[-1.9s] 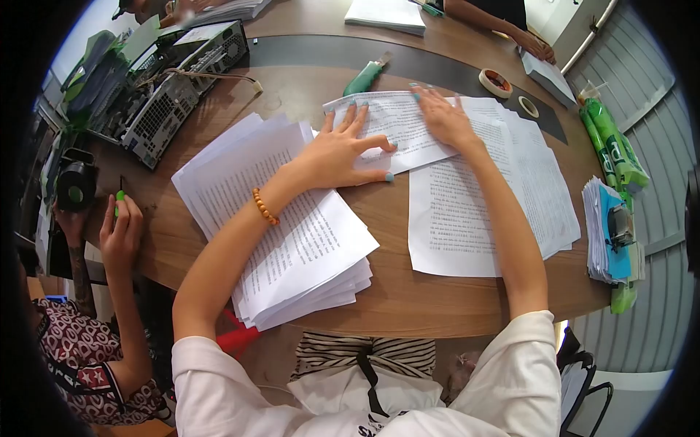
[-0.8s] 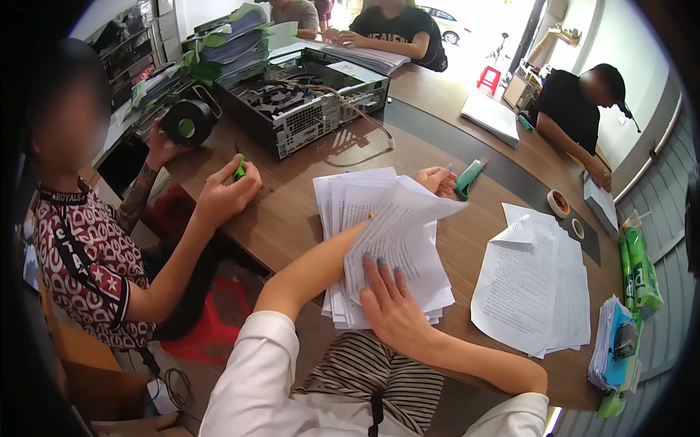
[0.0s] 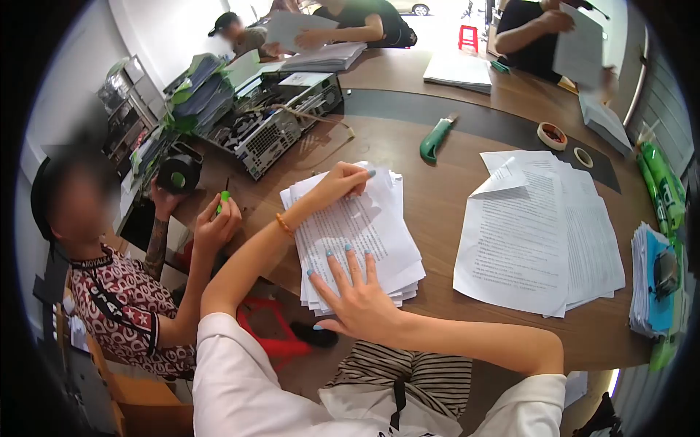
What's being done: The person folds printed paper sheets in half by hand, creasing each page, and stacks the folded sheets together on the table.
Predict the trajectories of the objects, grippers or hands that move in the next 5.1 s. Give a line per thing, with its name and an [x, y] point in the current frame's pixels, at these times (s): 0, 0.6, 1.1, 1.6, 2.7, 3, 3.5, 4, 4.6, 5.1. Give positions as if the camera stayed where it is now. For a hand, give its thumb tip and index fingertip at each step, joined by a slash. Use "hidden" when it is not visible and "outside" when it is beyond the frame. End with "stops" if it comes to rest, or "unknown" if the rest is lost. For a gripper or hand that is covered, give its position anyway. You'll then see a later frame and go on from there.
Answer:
printed paper sheet with bent corner: [512, 238] [512, 238] [509, 234] [481, 195] [484, 199] [488, 198] [485, 187] [444, 123] [447, 164] [435, 150]
left hand: [371, 174]/[358, 192] [421, 152]/[413, 178] [434, 170]/[435, 176] [426, 171]/[436, 168] [421, 154]/[425, 137] [413, 151]/[424, 142] [427, 174]/[431, 171] [398, 139]/[402, 136] [422, 162]/[425, 159] [412, 153]/[413, 151]
right hand: [318, 324]/[317, 273] [324, 309]/[323, 266] [508, 171]/[501, 158] [491, 119]/[507, 107] [519, 162]/[512, 155] [531, 158]/[525, 159] [522, 136]/[515, 129] [495, 126]/[521, 119] [487, 170]/[482, 174] [480, 176]/[477, 168]

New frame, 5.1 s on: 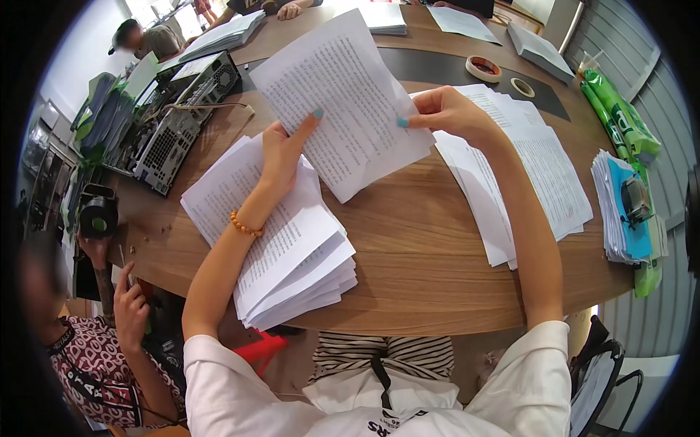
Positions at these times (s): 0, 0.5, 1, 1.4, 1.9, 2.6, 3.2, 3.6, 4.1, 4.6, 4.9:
printed paper sheet with bent corner: [341, 107] [332, 103] [336, 105] [339, 106] [368, 121] [403, 140] [407, 163] [398, 88] [399, 62] [404, 132] [299, 245]
left hand: [315, 116]/[318, 114] [310, 115]/[313, 111] [309, 111]/[314, 112] [313, 115]/[316, 115] [295, 109]/[308, 104] [311, 111]/[315, 112] [324, 117]/[334, 116] [349, 136]/[360, 143] [350, 140]/[361, 141] [360, 142]/[370, 143] [238, 90]/[280, 73]
right hand: [404, 126]/[399, 116] [402, 125]/[399, 121] [407, 126]/[405, 129] [413, 133]/[405, 131] [439, 147]/[433, 148] [454, 118]/[448, 87] [346, 114]/[345, 108] [337, 17]/[332, 15] outside [209, 33]/[199, 30] [208, 200]/[198, 202]

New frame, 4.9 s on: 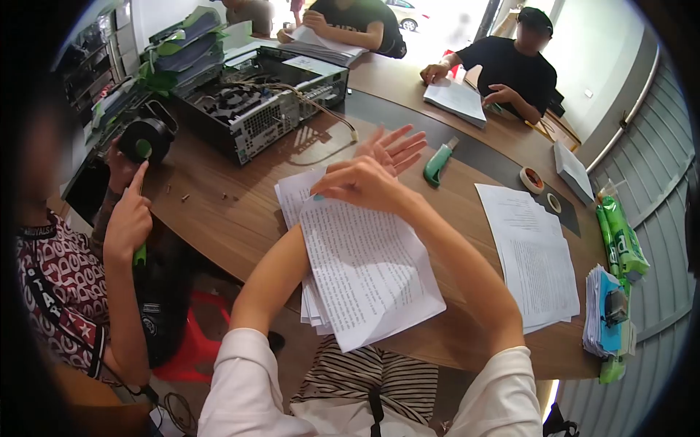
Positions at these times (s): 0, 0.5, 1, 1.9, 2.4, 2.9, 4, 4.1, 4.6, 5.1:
printed paper sheet with bent corner: [370, 271] [346, 255] [343, 253] [352, 236] stops
printed paper sheet with dense text: [538, 273] [538, 273] [538, 273] [538, 273] [538, 273] [528, 268] [501, 279] [493, 295] [488, 317] [502, 292]
left hand: [386, 121]/[414, 125] [276, 118]/[283, 118] [311, 166]/[316, 172] [460, 209]/[459, 232] [434, 180]/[446, 203] [446, 188]/[453, 213] [454, 193]/[455, 215] [462, 200]/[462, 224] [468, 292]/[471, 290] [481, 248]/[480, 254]
right hand: [321, 197]/[312, 194] [326, 209]/[317, 206] [340, 190]/[326, 185] [370, 147]/[371, 138] [552, 251]/[578, 236] [579, 240]/[580, 238] [494, 336]/[493, 331] [491, 357]/[493, 349] [505, 384]/[512, 363] [537, 278]/[532, 270]

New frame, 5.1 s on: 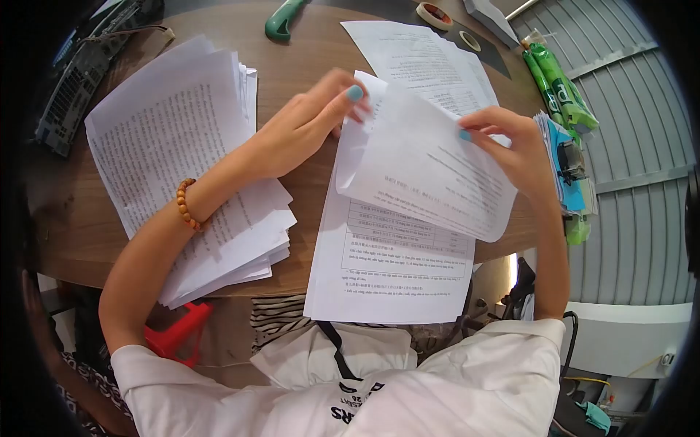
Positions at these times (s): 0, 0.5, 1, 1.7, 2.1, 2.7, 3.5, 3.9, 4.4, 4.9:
printed paper sheet with dense text: [421, 164] [416, 150] [414, 147] [422, 151] [417, 152] [469, 157] [174, 169] [185, 176] [191, 181] [191, 181]
printed paper sheet with table: [396, 246] [396, 246] [396, 246] [396, 246] [396, 246] [396, 246] [396, 246] [396, 246] [409, 189] [364, 170]
left hand: [363, 101]/[371, 110] [368, 194]/[406, 155] [368, 203]/[404, 179] [366, 205]/[389, 197] [370, 205]/[387, 194] [325, 37]/[363, 38] outside outside/[337, 8] [288, 10]/[309, 35] [318, 48]/[325, 65]
right hand: [474, 132]/[463, 122] [433, 115]/[424, 106] [428, 115]/[421, 104] [415, 260]/[432, 212] [490, 232]/[498, 205] [554, 183]/[566, 171] [186, 314]/[168, 262] [188, 314]/[172, 249] [413, 300]/[401, 275] [398, 265]/[393, 255]

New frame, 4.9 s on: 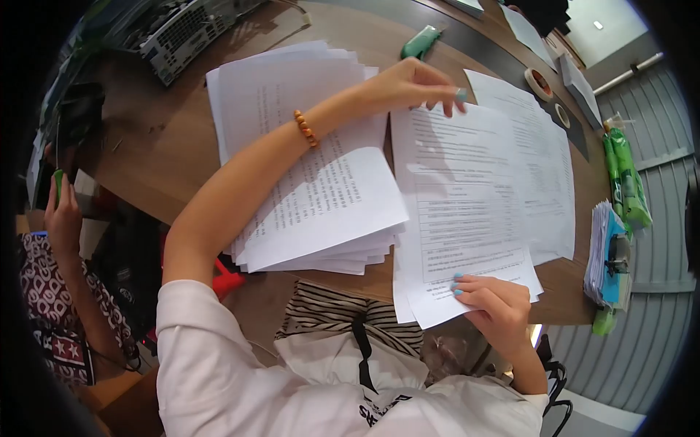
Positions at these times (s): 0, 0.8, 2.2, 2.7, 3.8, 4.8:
printed paper sheet with table: [465, 213] [480, 172] [472, 153] [469, 146] [474, 150] [496, 71]
left hand: [460, 96]/[456, 111] [449, 75]/[451, 104] [441, 125]/[452, 118] [436, 121]/[452, 112] unknown
right hand: [463, 302]/[464, 291] [485, 119]/[485, 114] [435, 187]/[449, 139] [438, 188]/[449, 137] [391, 227]/[409, 172] [478, 207]/[507, 181]

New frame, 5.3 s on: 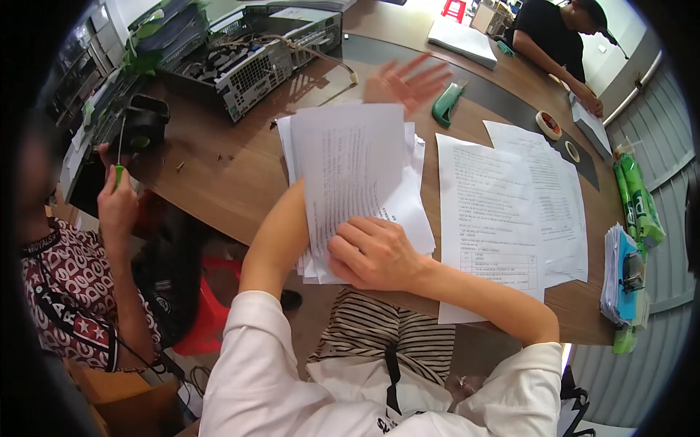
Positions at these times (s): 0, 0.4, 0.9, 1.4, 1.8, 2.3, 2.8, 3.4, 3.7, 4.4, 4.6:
printed paper sheet with table: [350, 180] [357, 189] [361, 213] stops
printed paper sheet with table: [490, 224] [490, 224] [493, 247] [500, 254] [487, 244] [486, 248] [484, 245] stops
left hand: [398, 56]/[427, 54] [415, 27]/[444, 41] [447, 111]/[457, 138] [446, 196]/[453, 189] [449, 193]/[450, 187] [449, 198]/[455, 189] [451, 203]/[463, 187] [449, 202]/[466, 186] [446, 202]/[469, 184] [447, 205]/[468, 190] [450, 205]/[471, 190]
right hand: [330, 260]/[345, 249] [324, 244]/[325, 219] [482, 336]/[486, 302] [539, 238]/[527, 229] [493, 219]/[485, 197] [490, 240]/[492, 210] [486, 231]/[487, 201] unknown

